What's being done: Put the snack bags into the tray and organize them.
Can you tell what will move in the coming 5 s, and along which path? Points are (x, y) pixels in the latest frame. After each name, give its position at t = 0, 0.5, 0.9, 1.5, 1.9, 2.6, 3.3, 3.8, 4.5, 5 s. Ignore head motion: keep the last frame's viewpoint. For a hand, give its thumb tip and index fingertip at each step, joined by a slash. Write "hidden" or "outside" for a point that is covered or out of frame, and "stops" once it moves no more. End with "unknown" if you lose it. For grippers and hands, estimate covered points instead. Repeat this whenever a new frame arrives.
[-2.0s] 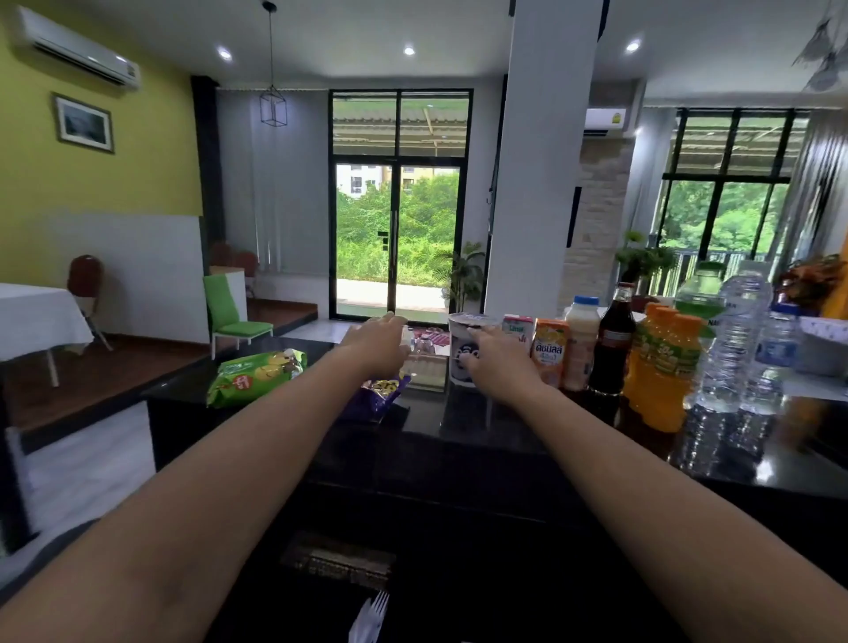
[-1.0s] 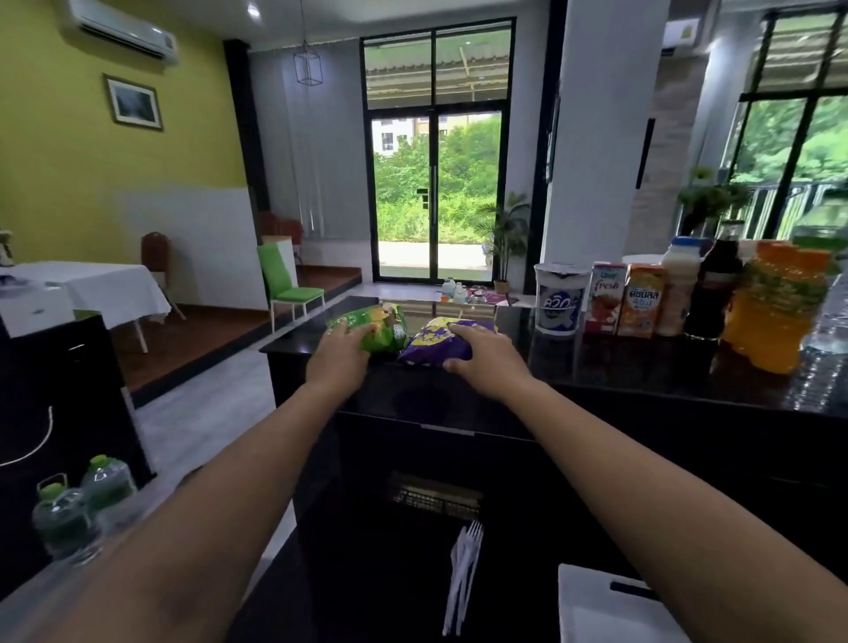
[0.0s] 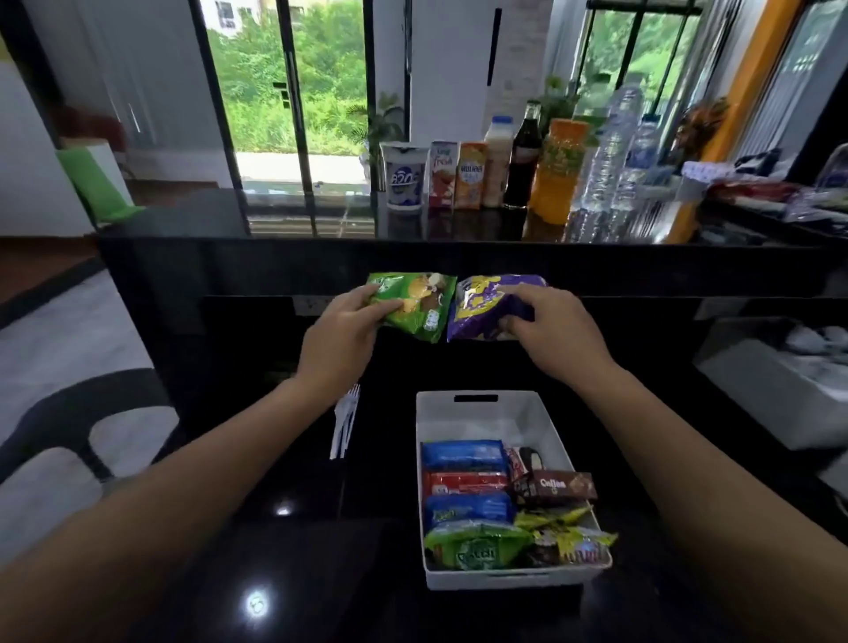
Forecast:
green snack bag: (412, 304) (463, 408) (463, 452) (465, 453) (482, 467) (455, 473) stops
purple snack bag: (488, 305) (551, 408) (530, 446) (523, 451) (513, 460) (531, 463) stops
blue Oreo pack: (464, 455) (464, 455) (464, 455) (464, 455) (464, 455) (464, 455) (460, 445) (452, 431) (454, 418) (474, 415)
small red and white snack packet: (525, 461) (525, 461) (525, 461) (525, 461) (525, 461) (525, 461) (525, 461) (525, 461) (525, 461) (512, 447)
left hand: (376, 322)/(397, 303) (434, 427)/(449, 408) (449, 465)/(461, 451) (472, 481)/(468, 459) (482, 470)/(468, 465) (460, 418)/(458, 419) (436, 421)/(438, 421) (432, 427)/(434, 408) (428, 425)/(427, 409) (453, 414)/(461, 399)
right hand: (504, 318)/(497, 287) (547, 415)/(544, 386) (537, 450)/(542, 438) (514, 460)/(538, 446) (521, 440)/(527, 446) (510, 434)/(518, 441) (482, 453)/(472, 431) (473, 430)/(466, 408) (480, 417)/(472, 400) (520, 437)/(515, 434)

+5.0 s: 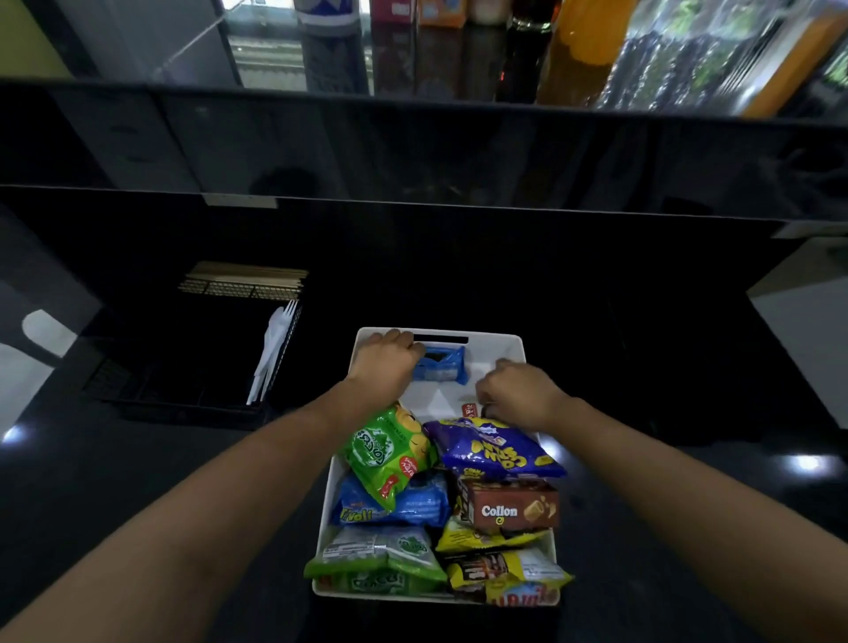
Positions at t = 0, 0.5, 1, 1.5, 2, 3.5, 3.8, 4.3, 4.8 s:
green snack bag: (388, 452) (388, 452) (388, 452) (388, 452) (388, 452) (403, 447) (406, 435) (414, 436) (418, 446)
purple snack bag: (492, 448) (492, 448) (492, 448) (492, 448) (492, 448) (459, 442) (460, 426) (493, 447) (493, 447)
blue Oreo pack: (435, 363) (431, 364) (430, 360) (430, 358) (433, 359) (412, 376) stops
small red and white snack packet: (474, 411) (473, 411) (475, 368) (478, 368) (486, 373) (508, 417) stops
brown Collon box: (509, 506) (509, 506) (509, 506) (509, 506) (509, 506) (509, 506) (509, 506) (487, 488) (522, 407)
left hand: (403, 366)/(419, 343) (405, 374)/(418, 345) (394, 367)/(409, 342) (389, 362)/(411, 342) (389, 363)/(416, 343) (381, 451)/(391, 403) (396, 433)/(395, 395) (395, 438)/(397, 394) (390, 433)/(394, 394)
right hand: (486, 401)/(482, 394) (479, 426)/(465, 395) (493, 383)/(478, 360) (487, 368)/(478, 348) (499, 355)/(492, 343) (477, 438)/(470, 408) (479, 425)/(467, 399) (471, 517)/(474, 441) (506, 388)/(512, 325)

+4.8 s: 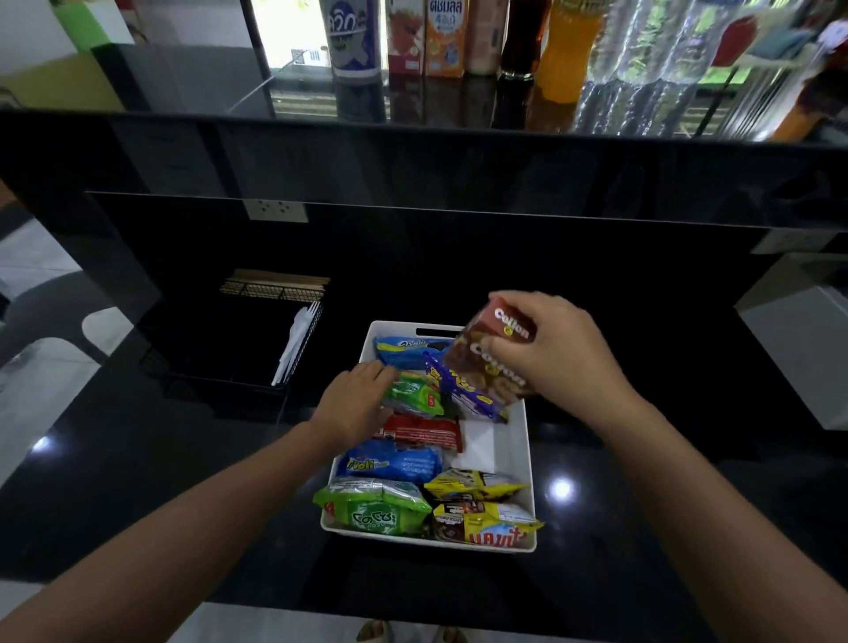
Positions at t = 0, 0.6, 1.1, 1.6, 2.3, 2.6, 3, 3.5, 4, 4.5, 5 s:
green snack bag: (413, 394) (441, 378) (440, 378) (410, 380) (405, 369) (405, 369) (405, 369) (405, 369) (405, 369) (405, 369) (422, 396)
purple snack bag: (464, 390) (464, 390) (464, 390) (502, 396) (448, 348) (450, 351) (448, 352) (449, 355) (452, 349) (451, 350) (466, 381)
brown Collon box: (493, 351) (487, 333) (469, 347) (477, 327) stops
red biscuit pack: (421, 432) (421, 432) (421, 432) (421, 432) (421, 433) (413, 416) (375, 332) (411, 357) (416, 361) (416, 366) (427, 364)
left hand: (394, 403)/(399, 371) (441, 394)/(455, 343) (439, 398)/(451, 351) (417, 393)/(402, 373) (390, 437)/(400, 414) (379, 418)/(400, 389) (343, 342)/(351, 319) (388, 351)/(397, 338) (396, 366)/(400, 348) (390, 372)/(396, 351) (408, 406)/(418, 371)
right hand: (483, 341)/(489, 293) (474, 321)/(482, 291) (464, 366)/(460, 339) (427, 401)/(432, 349) (448, 386)/(444, 356) (450, 385)/(444, 355) (455, 387)/(445, 359) (456, 389)/(444, 364) (460, 388)/(449, 364) (453, 387)/(447, 352) (482, 392)/(464, 339)

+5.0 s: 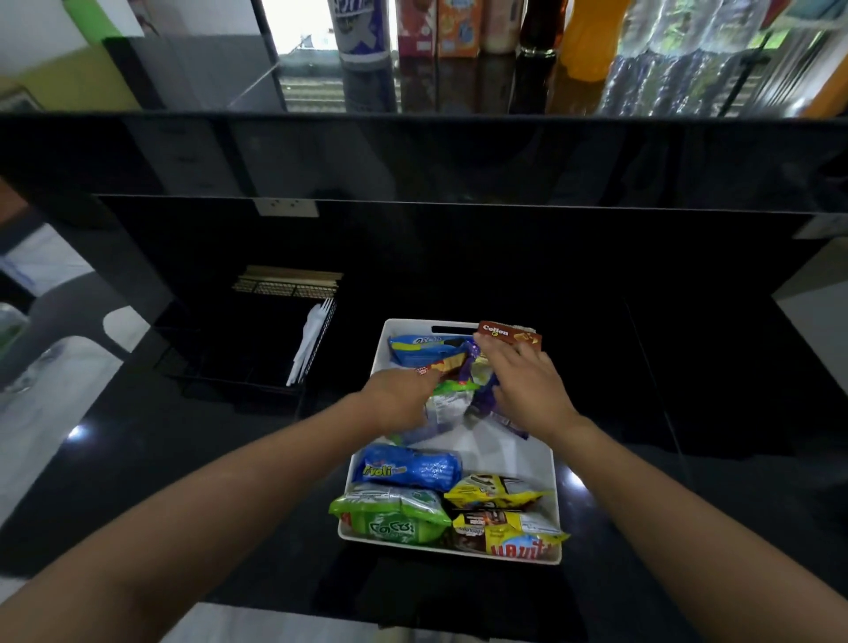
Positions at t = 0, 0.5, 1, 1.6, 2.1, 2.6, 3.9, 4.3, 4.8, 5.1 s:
green snack bag: (440, 408) (429, 378) (423, 374) (428, 368) (428, 375) (432, 378) (423, 358) stops
purple snack bag: (485, 384) (484, 376) (488, 379) (488, 376) (486, 386) (484, 383) (502, 381) stops
blue snack bag: (408, 468) (408, 468) (408, 468) (408, 468) (408, 468) (408, 468) (424, 408) (422, 411) (419, 422) (403, 442)
small yellow wafer bag: (493, 492) (493, 492) (493, 492) (493, 492) (493, 492) (493, 492) (467, 423) (461, 420) (456, 451) (467, 496)
yellow and brown snack bag: (509, 534) (509, 534) (509, 534) (509, 534) (509, 534) (509, 534) (509, 534) (509, 534) (509, 534) (472, 527)
left hand: (424, 409)/(435, 372) (406, 364)/(425, 334) (392, 364)/(408, 332) (398, 362)/(401, 329) (407, 361)/(428, 332) (406, 369)/(436, 326) (404, 397)/(431, 373) (399, 394)/(428, 376) (416, 401)/(427, 371) (419, 536)/(429, 470)
right hand: (501, 393)/(482, 338) (510, 383)/(479, 342) (519, 383)/(482, 340) (507, 373)/(483, 330) (518, 388)/(477, 349) (505, 390)/(484, 333) (488, 418)/(471, 380) (497, 416)/(481, 399) (496, 418)/(480, 380) (478, 560)/(460, 486)

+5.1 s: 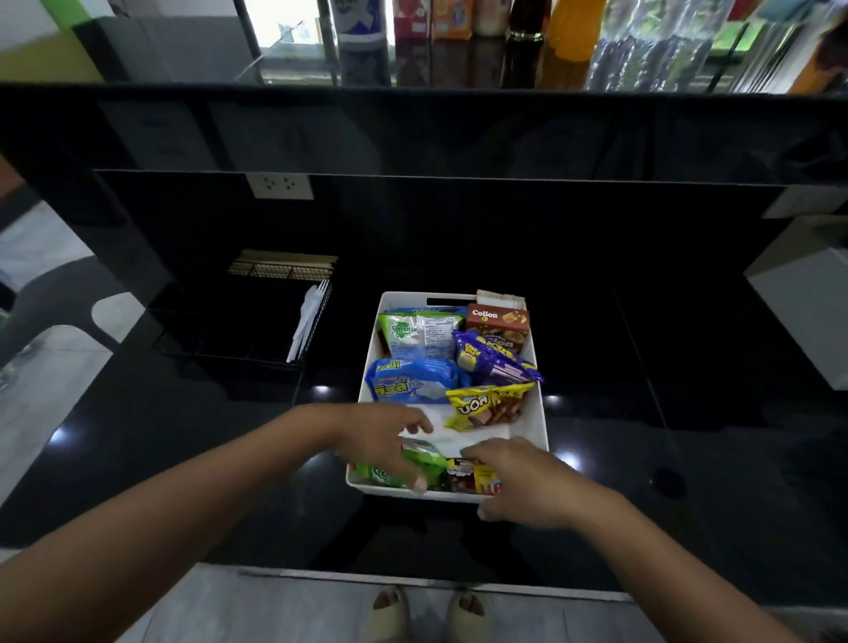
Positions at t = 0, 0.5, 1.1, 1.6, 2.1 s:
green snack bag: (401, 465) (407, 449) (413, 402) stops
yellow and brown snack bag: (473, 477) (478, 464) (470, 420) (477, 425) (486, 424)
left hand: (425, 484)/(430, 431) (401, 450)/(409, 419) (408, 396)/(415, 366) (410, 391)/(424, 362) (375, 373)/(368, 331)
right hand: (479, 506)/(460, 444) (499, 462)/(466, 420) (498, 419)/(466, 387) (498, 415)/(473, 374) (521, 387)/(521, 355)

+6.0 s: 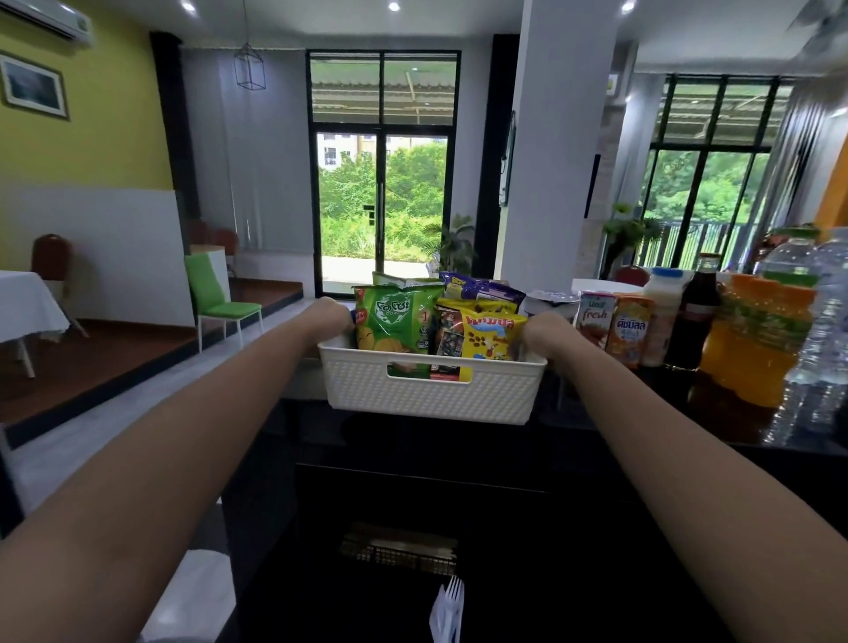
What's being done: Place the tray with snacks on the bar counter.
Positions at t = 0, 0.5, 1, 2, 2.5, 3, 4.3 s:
small yellow wafer bag: (457, 308) (457, 308) (457, 308) (457, 308) (457, 308) (457, 308) (467, 280)
green snack bag: (396, 318) (396, 318) (398, 317) (379, 321) (401, 329) (401, 318) (400, 337)
right hand: (520, 336)/(518, 337) (500, 288)/(489, 278) (469, 323)/(481, 328) (490, 303)/(482, 307) (471, 311)/(473, 311) (493, 292)/(495, 292) (476, 259)/(478, 259)

